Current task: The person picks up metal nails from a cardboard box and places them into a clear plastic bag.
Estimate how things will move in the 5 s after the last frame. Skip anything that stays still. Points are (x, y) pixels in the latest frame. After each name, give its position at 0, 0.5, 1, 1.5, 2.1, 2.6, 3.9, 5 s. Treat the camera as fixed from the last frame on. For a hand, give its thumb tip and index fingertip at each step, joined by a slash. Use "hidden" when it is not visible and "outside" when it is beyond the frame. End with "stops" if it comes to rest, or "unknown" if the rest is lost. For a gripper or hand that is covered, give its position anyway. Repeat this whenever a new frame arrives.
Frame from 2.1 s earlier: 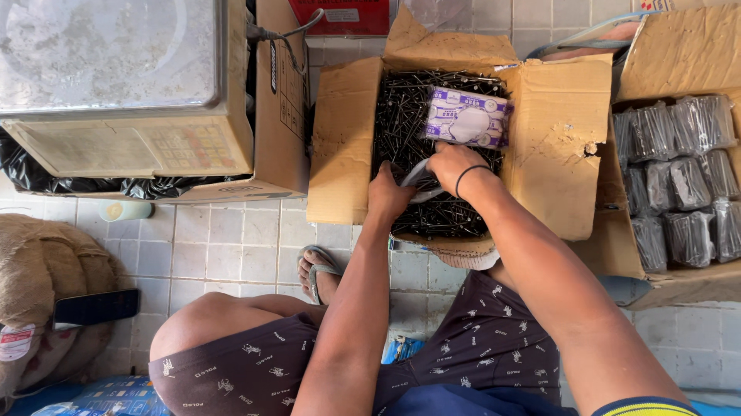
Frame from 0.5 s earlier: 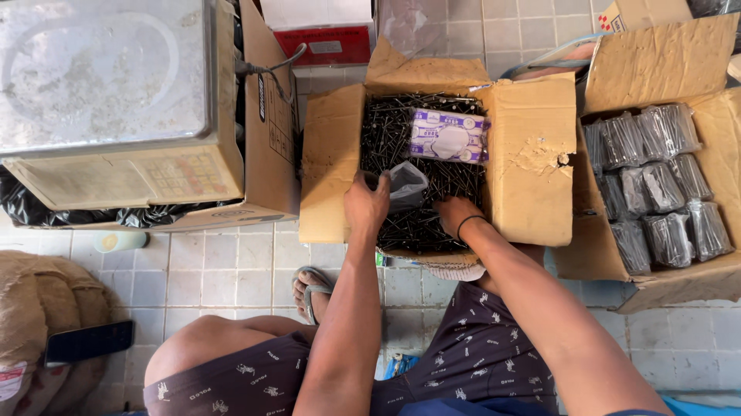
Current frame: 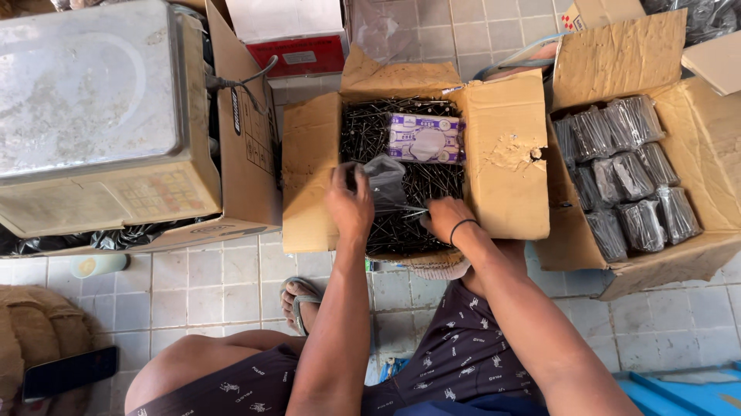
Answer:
bunch of metal nails: (418, 213) (428, 212) (426, 208) (427, 196) (422, 197) (416, 191) (415, 213) (432, 199)
left hand: (360, 169)/(358, 166) (433, 189)/(435, 190) (424, 195)/(425, 204) (420, 190)/(426, 201) (415, 191)/(412, 194) (391, 187)/(394, 190) (425, 180)/(416, 168) (403, 191)/(395, 193)
right hand: (426, 219)/(429, 210) (415, 224)/(427, 220) (421, 216)/(417, 203) (425, 206)/(419, 187) (428, 208)/(426, 187) (435, 191)/(429, 192) (411, 218)/(405, 228) (419, 207)/(428, 186)

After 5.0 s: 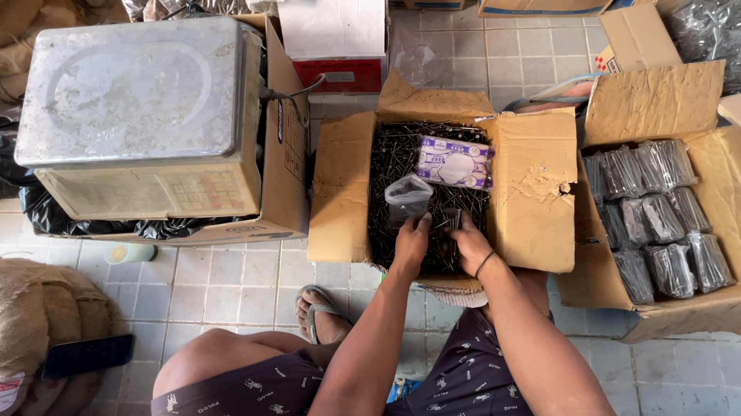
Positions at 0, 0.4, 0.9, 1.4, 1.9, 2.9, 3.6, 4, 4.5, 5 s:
bunch of metal nails: (455, 221) (458, 217) (461, 222) (469, 221) (455, 219) (422, 164) hidden hidden hidden hidden
left hand: (430, 210)/(420, 211) (417, 207)/(439, 214) (422, 203)/(446, 204) (466, 237)/(459, 227) (457, 237)/(456, 247) (391, 191)/(368, 193) (395, 188)/(396, 187) (404, 191)/(404, 190) (401, 192)/(386, 187) (397, 192)/(386, 189)
right hand: (441, 228)/(452, 208) (488, 196)/(458, 196) (485, 195)/(468, 204) (480, 193)/(476, 202) (446, 208)/(449, 207) (423, 159)/(423, 169) (419, 208)/(424, 211) (427, 206)/(429, 209) (429, 254)/(433, 231) (444, 248)/(437, 229)

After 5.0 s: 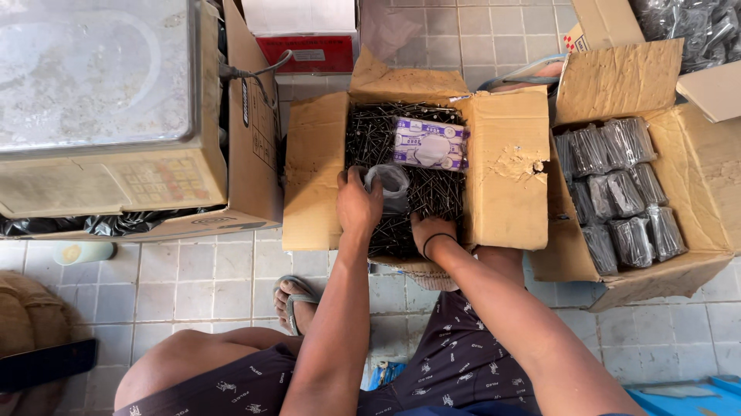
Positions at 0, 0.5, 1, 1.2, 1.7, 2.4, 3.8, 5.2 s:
clear plastic bag: (389, 187) (392, 187) (398, 189) (400, 191) (416, 175) stops
bunch of metal nails: hidden hidden hidden hidden (431, 225) (442, 202) (428, 187) (388, 170)
left hand: (376, 178)/(364, 175) (383, 179)/(370, 172) (381, 180)/(369, 175) (372, 177)/(366, 175) (355, 168)/(350, 166) (439, 189)/(442, 216) (435, 193)/(434, 195) (381, 160)/(396, 153)
right hand: (424, 233)/(417, 214) (424, 234)/(419, 214) (421, 239)/(411, 218) (419, 232)/(410, 218) (435, 225)/(430, 217) (436, 203)/(434, 199) (434, 192)/(434, 194) (404, 235)/(399, 227)

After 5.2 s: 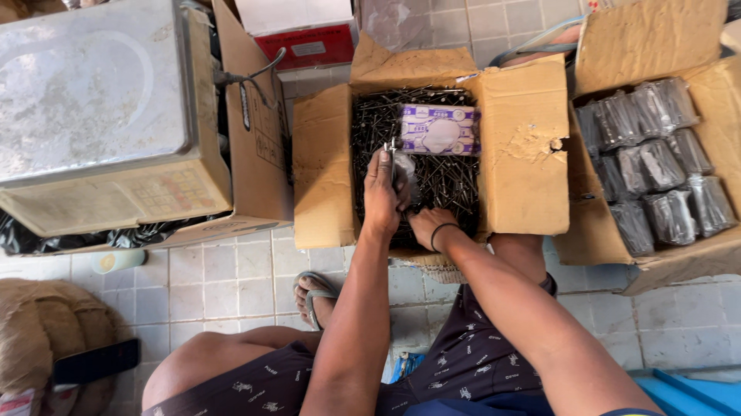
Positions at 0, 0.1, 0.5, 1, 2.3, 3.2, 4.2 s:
clear plastic bag: (404, 177) (404, 177) (404, 177) (404, 177) (404, 177) (404, 177) (393, 194)
bunch of metal nails: (393, 162) (391, 160) (390, 164) (417, 181) (444, 171) (429, 196) (406, 163)
left hand: (384, 153)/(399, 144) (385, 152)/(396, 141) (381, 157)/(387, 142) (404, 157)/(422, 171) (449, 167)/(429, 141) (411, 159)/(416, 150) (382, 154)/(396, 167)
right hand: (417, 225)/(413, 218) (418, 226)/(416, 221) (441, 213)/(438, 209) (429, 204)/(427, 192) (469, 161)/(449, 154) (457, 174)/(440, 190) (395, 164)/(400, 151)

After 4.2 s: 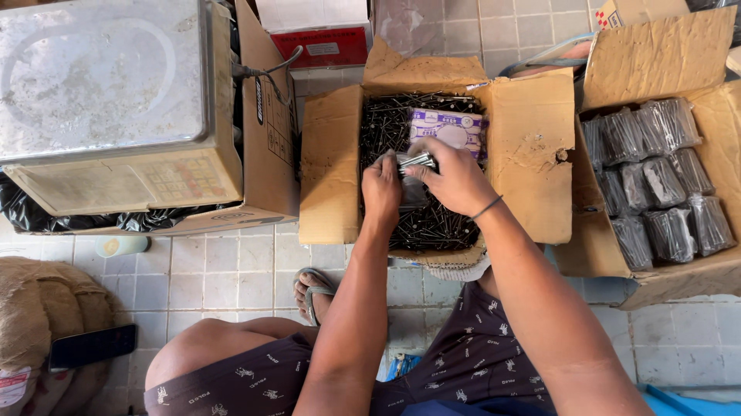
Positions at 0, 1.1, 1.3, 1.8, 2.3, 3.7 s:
clear plastic bag: (410, 187) (379, 181) (380, 184) (382, 187) (387, 181) (391, 187)
bunch of metal nails: (417, 163) (407, 146) (393, 166) hidden hidden hidden
left hand: (392, 153)/(406, 168) (384, 187)/(387, 163) (377, 185)/(386, 173) (387, 177)/(406, 170) (379, 175)/(392, 166) (394, 176)/(390, 163)
right hand: (406, 164)/(412, 151) (400, 140)/(402, 140) (394, 163)/(390, 159) (416, 185)/(413, 188) (428, 167)/(438, 168) (432, 224)/(453, 222)

